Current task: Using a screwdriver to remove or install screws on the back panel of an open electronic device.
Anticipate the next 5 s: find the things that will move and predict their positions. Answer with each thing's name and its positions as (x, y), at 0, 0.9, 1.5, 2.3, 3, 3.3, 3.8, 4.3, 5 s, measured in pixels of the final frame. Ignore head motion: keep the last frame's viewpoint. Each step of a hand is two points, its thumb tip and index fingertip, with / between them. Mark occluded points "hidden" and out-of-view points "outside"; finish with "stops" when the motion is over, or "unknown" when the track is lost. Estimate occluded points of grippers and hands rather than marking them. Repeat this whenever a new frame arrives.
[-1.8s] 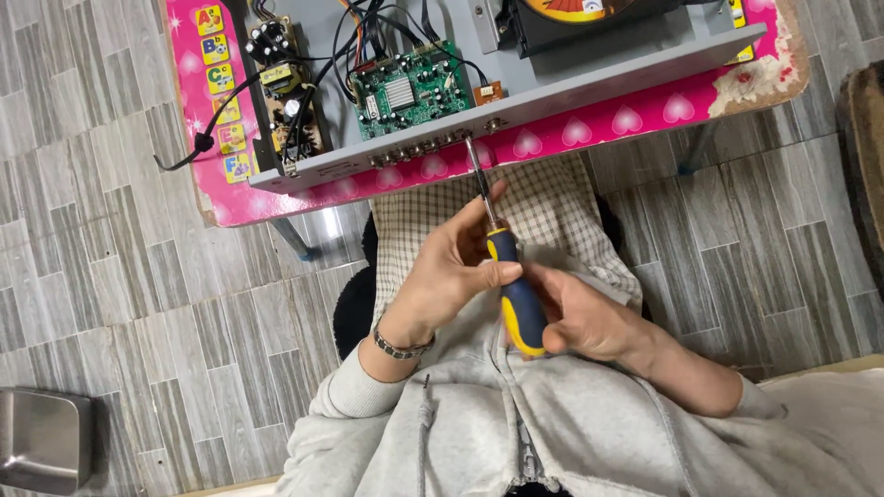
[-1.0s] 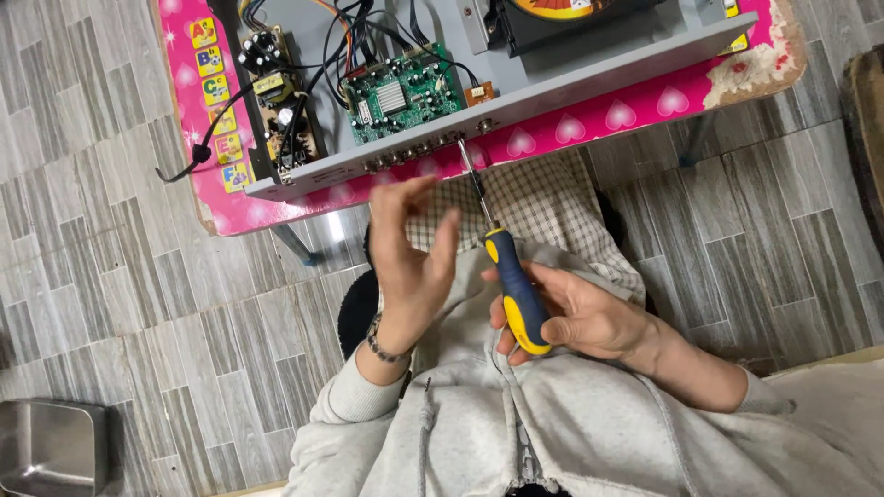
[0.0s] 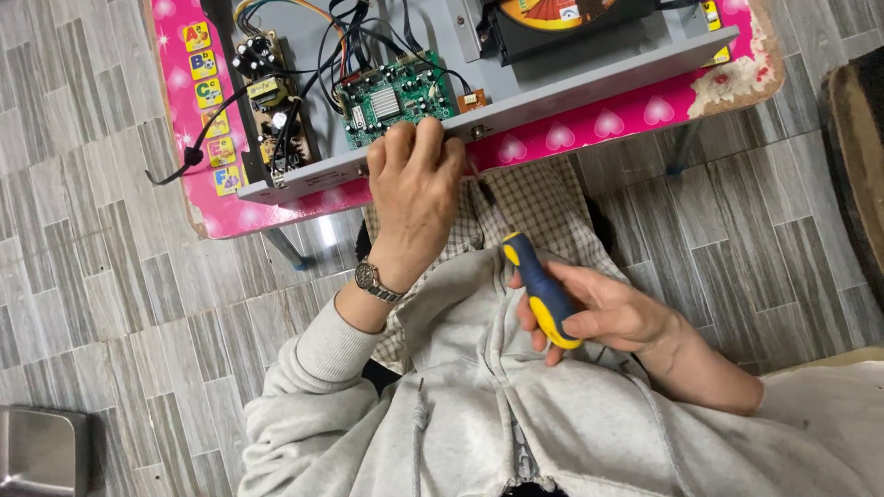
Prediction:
blue and yellow screwdriver: (524, 257) (560, 247) (552, 250) (550, 248) (530, 251) (528, 244) (534, 181) (525, 171) (598, 124)
left hand: (460, 138)/(457, 152) (395, 189)/(402, 180) (422, 181)/(417, 174) (404, 178)/(374, 191) (404, 174)/(385, 182) (401, 174)/(388, 177) (427, 213)/(415, 207) (448, 216)/(439, 212) (487, 234)/(461, 203)
right hand: (565, 326)/(522, 289) (581, 329)/(540, 266) (571, 335)/(533, 271) (569, 338)/(529, 268) (555, 330)/(514, 269) (551, 319)/(512, 261) (511, 218)/(487, 214) (502, 191)/(487, 198) (577, 163)/(571, 166)

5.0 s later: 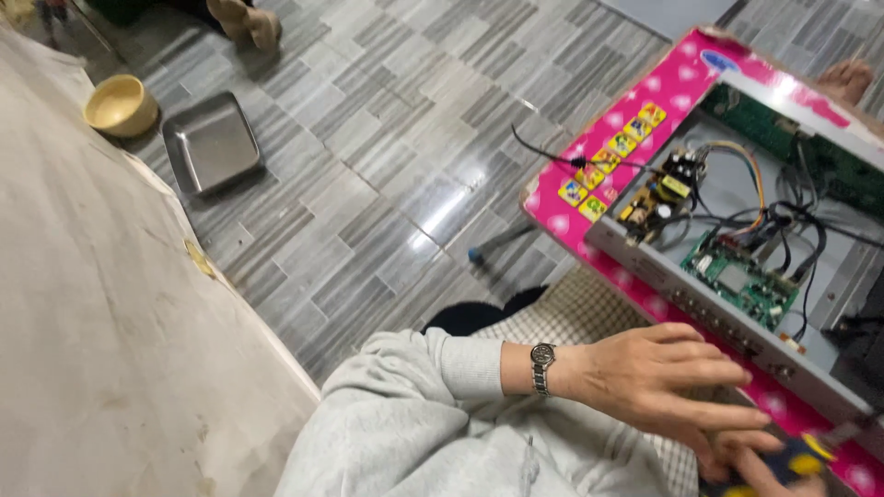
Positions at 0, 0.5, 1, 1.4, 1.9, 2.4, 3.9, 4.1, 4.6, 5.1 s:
blue and yellow screwdriver: (801, 457) outside outside outside outside outside (671, 492) (667, 488) (656, 479) (647, 471)
left hand: (717, 441)/(753, 413) (591, 158)/(581, 133) (610, 176)/(613, 143) (611, 166)/(622, 130) (593, 166)/(608, 112) (667, 450)/(692, 430) (709, 435)/(717, 432) (715, 440)/(718, 433) (705, 426)/(715, 424) (689, 403)/(706, 414)

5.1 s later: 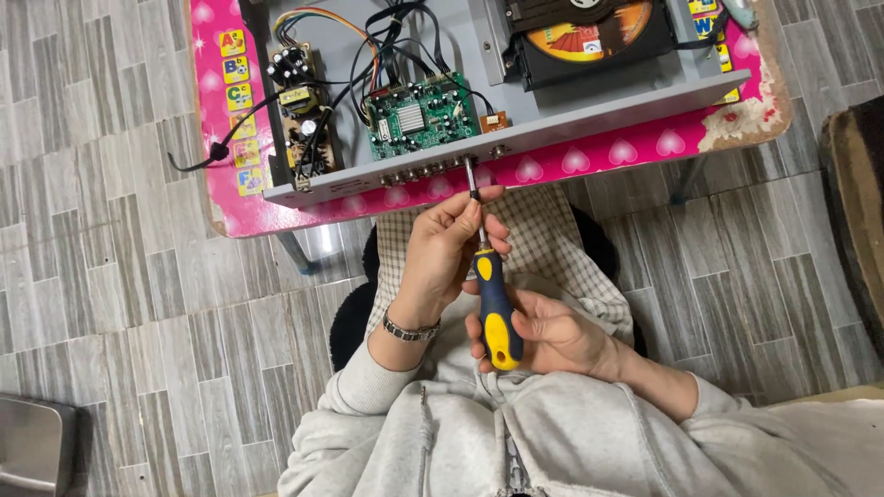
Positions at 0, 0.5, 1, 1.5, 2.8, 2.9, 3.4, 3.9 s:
blue and yellow screwdriver: (489, 273) (500, 264) (515, 249) (516, 249) (503, 261) (508, 253) (490, 264) (500, 258)
left hand: (471, 199)/(491, 190) (452, 155)/(458, 104) (459, 135)/(477, 118) (455, 137)/(473, 120) (443, 143)/(467, 125) (450, 143)/(469, 128) stops
right hand: (512, 310)/(475, 305) (521, 298)/(478, 273) (532, 256)/(501, 274) (529, 253)/(492, 265) (514, 302)/(483, 263) (510, 292)/(491, 275) (501, 352)/(487, 304) (531, 324)/(487, 283)

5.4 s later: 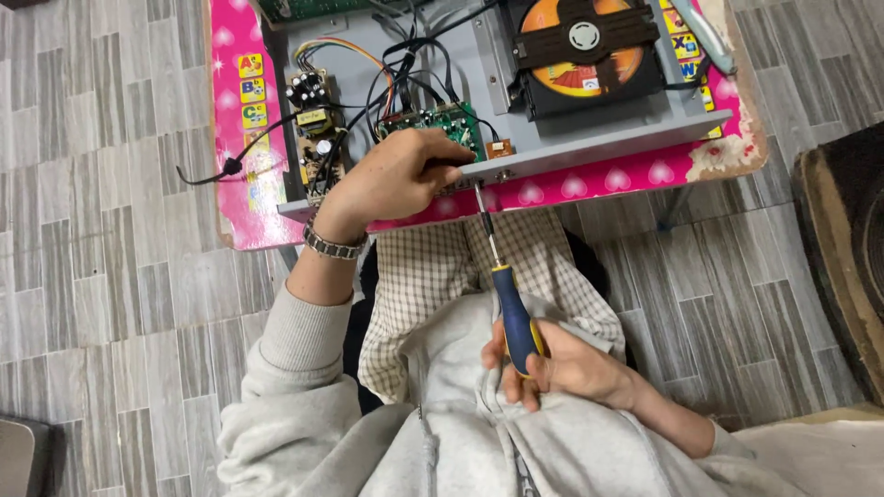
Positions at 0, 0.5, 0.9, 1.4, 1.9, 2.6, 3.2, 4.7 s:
blue and yellow screwdriver: (507, 290) (510, 288) (510, 285) (523, 283) (517, 285) (520, 280) (536, 269) (497, 291)
left hand: (452, 176)/(468, 162) (458, 173)/(473, 163) (460, 169)/(476, 160) (460, 173)/(477, 162) (462, 171)/(477, 162) (456, 172)/(473, 164) (449, 189)/(446, 177) (486, 211)/(505, 195)
right hand: (533, 371)/(493, 335) (544, 394)/(475, 334) (549, 343)/(484, 311) (567, 325)/(495, 308) (530, 358)/(509, 334) (535, 301)/(499, 292) (550, 268)/(511, 274) (533, 352)/(487, 318)

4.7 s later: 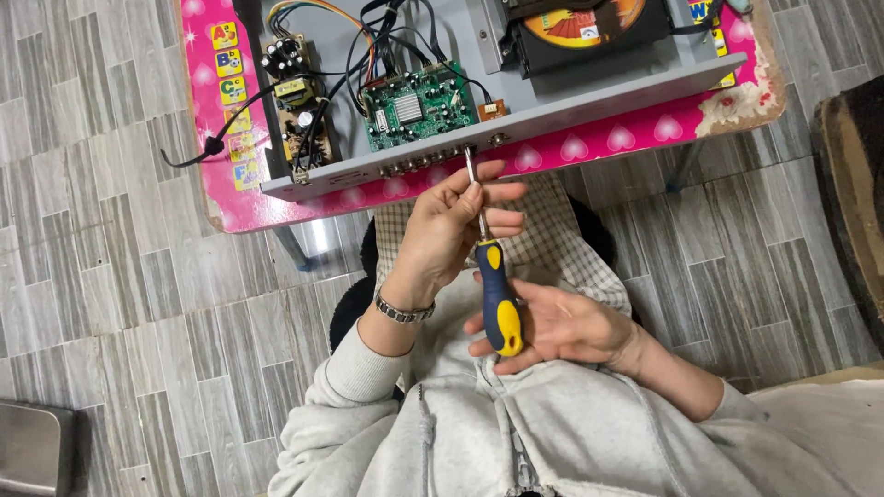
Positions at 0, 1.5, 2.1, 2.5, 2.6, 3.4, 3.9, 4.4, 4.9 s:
blue and yellow screwdriver: (492, 265) (499, 263) (507, 259) (509, 259) (506, 258) (508, 261) (504, 259) stops
left hand: (477, 181)/(497, 164) (487, 210)/(491, 188) (495, 223)/(487, 201) (494, 222)/(487, 186) (490, 221)/(479, 182) (453, 172)/(471, 150) (471, 174)/(475, 145) stops
right hand: (530, 328)/(482, 294) (545, 337)/(484, 298) (555, 328)/(484, 299) (558, 313)/(478, 284) (548, 301)/(483, 280) (537, 304)/(496, 288) (530, 311)/(491, 273) (551, 330)/(479, 300) (550, 332)/(477, 293)

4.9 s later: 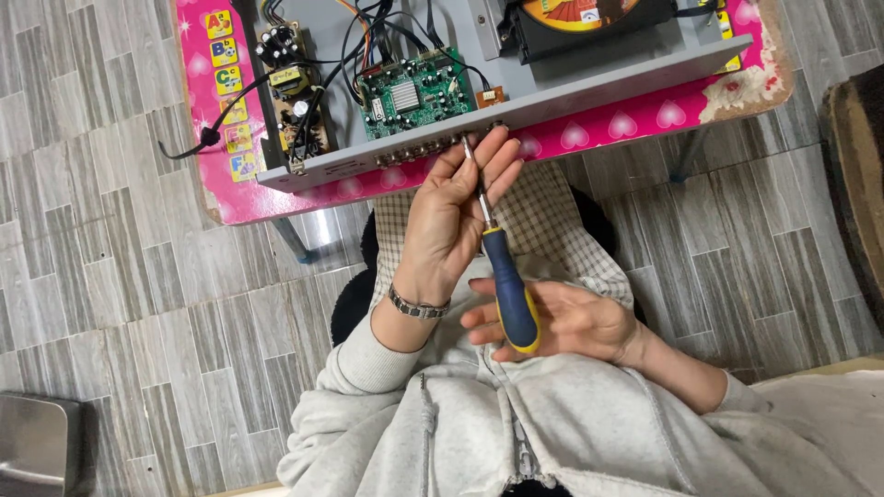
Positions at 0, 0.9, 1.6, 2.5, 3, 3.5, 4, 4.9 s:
blue and yellow screwdriver: (499, 254) (499, 254) (505, 262) (612, 206) (660, 194) (744, 145) (456, 261) (446, 281)
left hand: (468, 160)/(474, 138) (465, 159)/(472, 136) (446, 152)/(463, 141) (503, 125)/(509, 131) unknown
right hand: (548, 328)/(476, 287) (546, 325)/(475, 282) (529, 332)/(488, 282) (633, 300)/(580, 232) (665, 281)/(625, 211) (693, 231)/(691, 155) (484, 335)/(456, 299) (456, 321)/(445, 313)

